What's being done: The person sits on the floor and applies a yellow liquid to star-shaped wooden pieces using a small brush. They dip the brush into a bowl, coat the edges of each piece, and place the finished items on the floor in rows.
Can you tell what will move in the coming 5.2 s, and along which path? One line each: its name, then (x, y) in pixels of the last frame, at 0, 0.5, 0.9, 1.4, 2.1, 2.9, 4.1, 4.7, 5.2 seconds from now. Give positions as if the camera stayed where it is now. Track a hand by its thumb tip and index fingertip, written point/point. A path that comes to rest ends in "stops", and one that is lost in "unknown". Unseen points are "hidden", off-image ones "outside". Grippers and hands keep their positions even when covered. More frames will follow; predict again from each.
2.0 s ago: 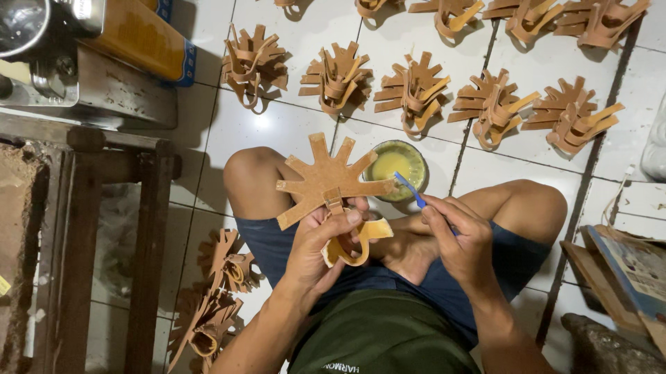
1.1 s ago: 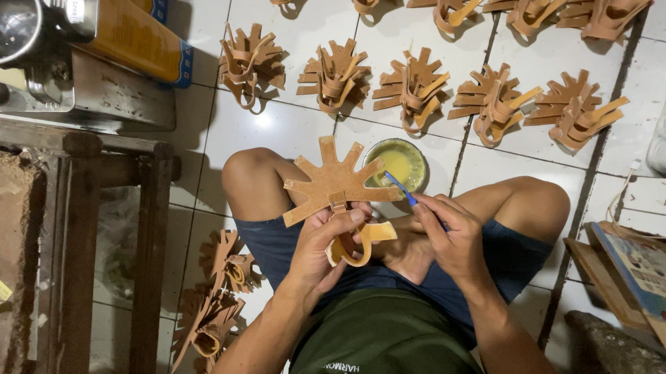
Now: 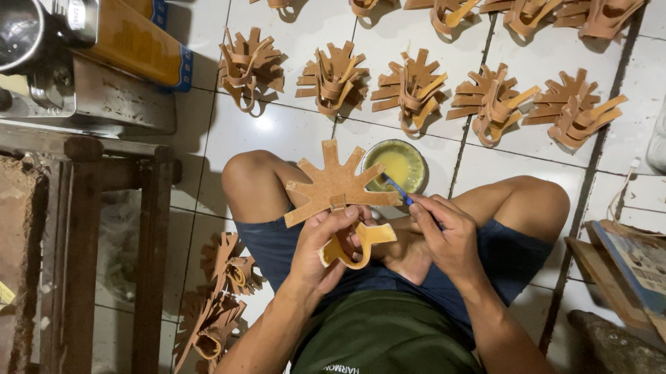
blue toothbrush: (404, 194) (403, 193) (400, 194) (398, 195) (398, 198) (399, 203) (402, 173) (470, 206) (434, 211)
tan star-shaped sandal upper: (337, 195) (337, 196) (335, 196) (335, 197) (337, 199) (338, 199) (307, 204) (317, 180) (317, 184)
left hand: (350, 209)/(365, 216) (347, 208)/(362, 215) (343, 209)/(359, 214) (344, 208)/(355, 212) (346, 209)/(356, 213) (347, 209)/(357, 211) (333, 244)/(338, 223) (364, 200)/(353, 192) (369, 205)/(360, 200)
right hand: (415, 207)/(412, 193) (413, 207)/(410, 193) (411, 205)/(406, 194) (409, 206)/(404, 195) (408, 210)/(403, 197) (402, 214)/(402, 202) (411, 183)/(413, 182) (485, 227)/(482, 217) (452, 223)/(448, 202)

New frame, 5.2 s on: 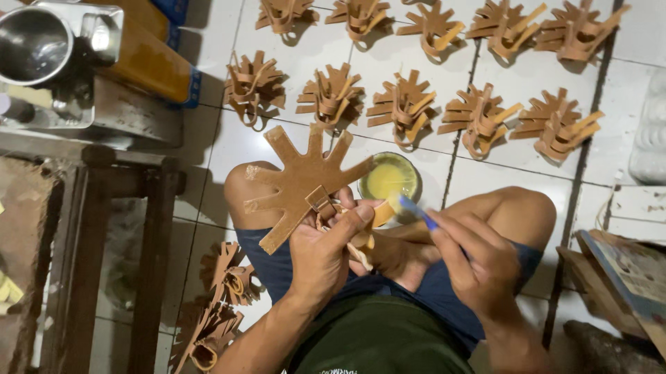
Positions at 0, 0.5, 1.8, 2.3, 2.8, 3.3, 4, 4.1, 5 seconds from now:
blue toothbrush: (425, 217) (453, 198) (473, 213) (542, 169) outside (536, 40) (421, 161) (425, 162) (377, 223)
tan star-shaped sandal upper: (314, 191) (327, 192) (436, 154) (495, 123) outside (500, 28) stops
tan star-shaped sandal upper: (232, 276) (232, 276) (232, 276) (232, 276) (232, 276) (232, 276) (232, 276) (232, 276) (300, 212)
left hand: (362, 209)/(355, 205) (326, 193)/(359, 198) (403, 226)/(411, 216) (380, 249)/(390, 245) (391, 248)/(396, 253) (377, 237)/(384, 233) (259, 208)/(264, 199) (223, 225)/(225, 213) (293, 232)/(284, 211)
right hand: (442, 228)/(437, 208) (468, 214)/(465, 198) (463, 213)/(462, 209) (522, 165)/(526, 162) outside (527, 43)/(531, 37) (410, 169)/(413, 156) (412, 167)/(415, 154) (358, 228)/(351, 222)

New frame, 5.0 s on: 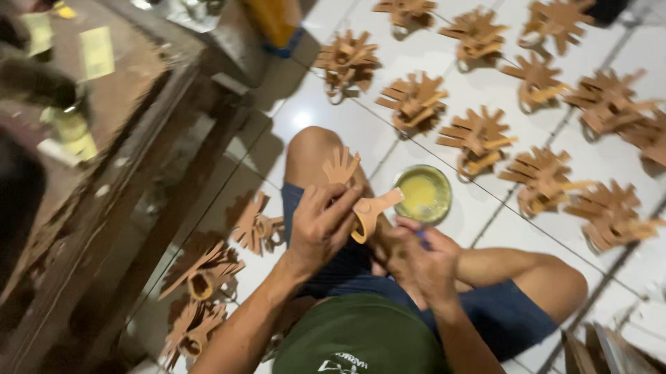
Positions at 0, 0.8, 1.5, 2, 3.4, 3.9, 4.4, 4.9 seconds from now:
blue toothbrush: (421, 236) (434, 204) (486, 228) (489, 240) (548, 282) (477, 253) (520, 251) (484, 248)
tan star-shaped sandal upper: (354, 195) (355, 213) (401, 262) (397, 271) (430, 227) (425, 232) (423, 230) (417, 268)
left hand: (352, 210)/(357, 187) (351, 200)/(352, 185) (428, 224)/(438, 211) (434, 236)/(444, 224) (437, 256)/(466, 243) (432, 256)/(453, 236) (411, 226)/(421, 218) (417, 263)/(440, 248)
right hand: (402, 233)/(395, 225) (449, 222)/(446, 213) (491, 241)/(493, 220) (500, 254)/(501, 236) (554, 296)/(537, 277) (490, 271)/(490, 256) (526, 273)/(519, 259) (498, 263)/(493, 244)

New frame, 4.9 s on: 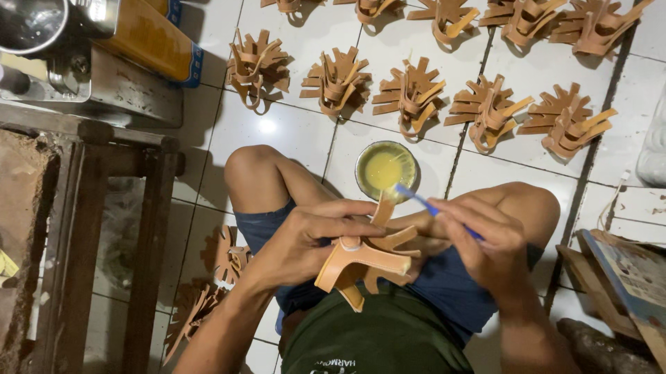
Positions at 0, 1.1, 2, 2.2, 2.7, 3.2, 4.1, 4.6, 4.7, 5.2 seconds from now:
blue toothbrush: (429, 208) (408, 179) (411, 191) (459, 174) (429, 213) (436, 216) (495, 182) (443, 213) (434, 210) (431, 213)
tan star-shaped sandal upper: (366, 255) (342, 241) (368, 265) (356, 252) (367, 249) (364, 246) (398, 227) (353, 235) (355, 238) (356, 243)
left hand: (363, 251)/(380, 228) (339, 246)/(354, 221) (369, 277)/(395, 252) (362, 264)/(383, 231) (372, 267)/(393, 224) (352, 230)/(377, 226) (326, 210)/(349, 188) (363, 236)/(375, 217) (365, 240)/(381, 210) (367, 249)/(385, 221)
right hand: (445, 218)/(435, 201) (431, 196)/(425, 181) (432, 216)/(433, 195) (474, 189)/(473, 171) (453, 227)/(445, 209) (454, 233)/(448, 213) (453, 200)/(454, 201) (453, 222)/(446, 201) (448, 223)/(442, 203) (448, 218)/(438, 204)

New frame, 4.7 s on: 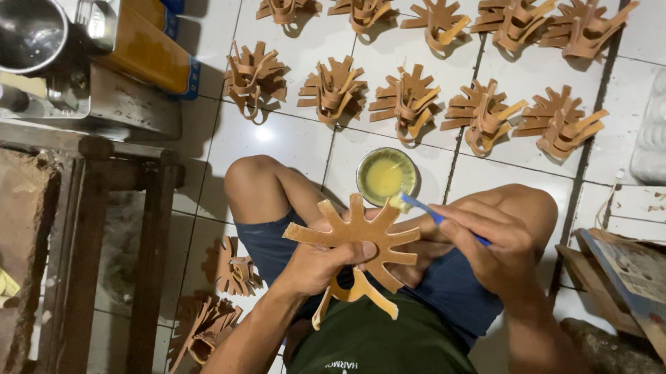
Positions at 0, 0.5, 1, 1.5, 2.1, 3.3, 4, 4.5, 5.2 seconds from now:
blue toothbrush: (435, 216) (432, 219) (431, 184) (399, 185) (432, 206) (437, 218) (431, 196) (429, 219) (406, 179)
tan star-shaped sandal upper: (357, 246) (359, 251) (345, 245) (319, 222) (349, 221) (345, 216) (339, 200) (334, 201) (303, 204)
left hand: (367, 248)/(382, 217) (370, 256)/(386, 227) (357, 246)/(372, 220) (329, 223)/(336, 194) (363, 220)/(371, 184) (347, 209)/(350, 173) (350, 199)/(374, 209) (344, 204)/(368, 216) (331, 215)/(336, 202)
right hand: (449, 228)/(442, 209) (449, 223)/(439, 209) (444, 194)/(439, 182) (419, 200)/(416, 193) (450, 214)/(440, 199) (448, 222)/(441, 202) (451, 219)/(444, 202) (450, 225)/(441, 210) (422, 195)/(421, 187)

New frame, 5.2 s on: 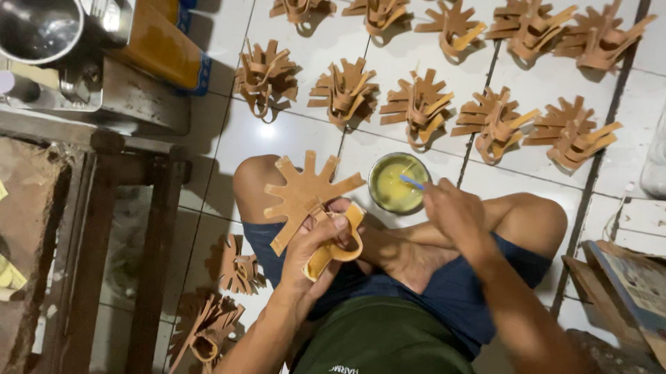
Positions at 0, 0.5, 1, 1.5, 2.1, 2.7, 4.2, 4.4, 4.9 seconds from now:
blue toothbrush: (414, 184) (555, 187) (428, 218) (436, 237) (417, 262) (397, 259) (399, 245) stops
tan star-shaped sandal upper: (314, 206) (342, 201) (321, 206) (325, 203) (358, 198) (362, 194) stops
left hand: (343, 219)/(348, 205) (376, 221)/(371, 215) (368, 227)/(357, 225) (374, 226)/(365, 221) (372, 203)/(382, 204) (369, 205)/(388, 205) stops
right hand: (430, 200)/(430, 192) (562, 212)/(556, 200) (443, 229)/(435, 211) (456, 244)/(446, 226) (398, 266)/(398, 251) (395, 253)/(392, 236) (386, 246)/(391, 240) (391, 247)/(383, 237) (391, 249)/(381, 237)

